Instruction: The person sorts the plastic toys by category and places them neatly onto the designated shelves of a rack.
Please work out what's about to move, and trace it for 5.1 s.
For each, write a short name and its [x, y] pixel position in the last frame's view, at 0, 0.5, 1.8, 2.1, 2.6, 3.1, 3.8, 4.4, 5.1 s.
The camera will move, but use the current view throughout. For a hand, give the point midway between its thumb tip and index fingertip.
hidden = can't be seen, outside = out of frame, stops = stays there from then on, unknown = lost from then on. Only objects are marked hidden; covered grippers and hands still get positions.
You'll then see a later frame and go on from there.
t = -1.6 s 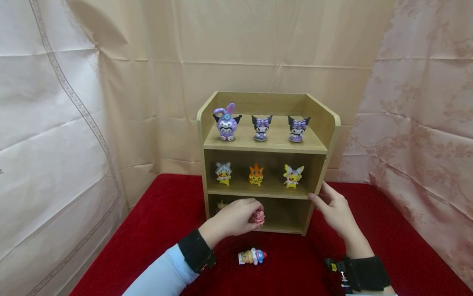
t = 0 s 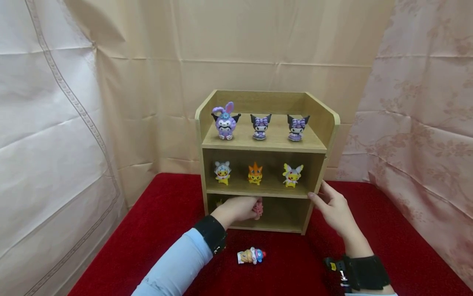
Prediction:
left hand: [261, 212] [260, 212] [258, 207] [254, 212] [245, 215] [238, 219] [250, 233] [257, 245] [259, 255]

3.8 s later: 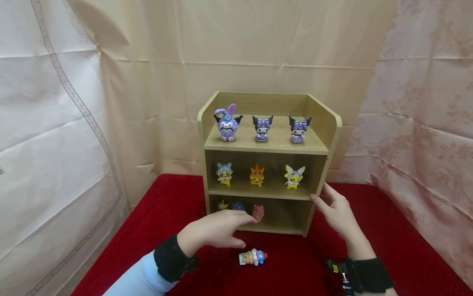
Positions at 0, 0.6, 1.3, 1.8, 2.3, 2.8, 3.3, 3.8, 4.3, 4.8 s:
blue and white ice cream cone figurine with red top: [253, 257] [253, 257] [253, 257] [256, 258] [256, 258] [257, 260] [260, 254] [258, 245] [252, 239] [251, 237]
left hand: [252, 235] [259, 246] [260, 257] [260, 259] [258, 258] [259, 261] [263, 255] [261, 246] [256, 241] [255, 239]

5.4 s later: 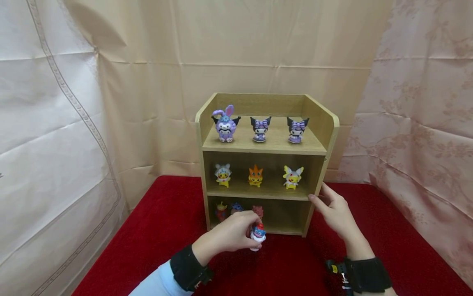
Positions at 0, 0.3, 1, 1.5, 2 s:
blue and white ice cream cone figurine with red top: [258, 236] [265, 235] [279, 225] [284, 219] hidden
left hand: [261, 237] [267, 235] [281, 223] [284, 218] unknown

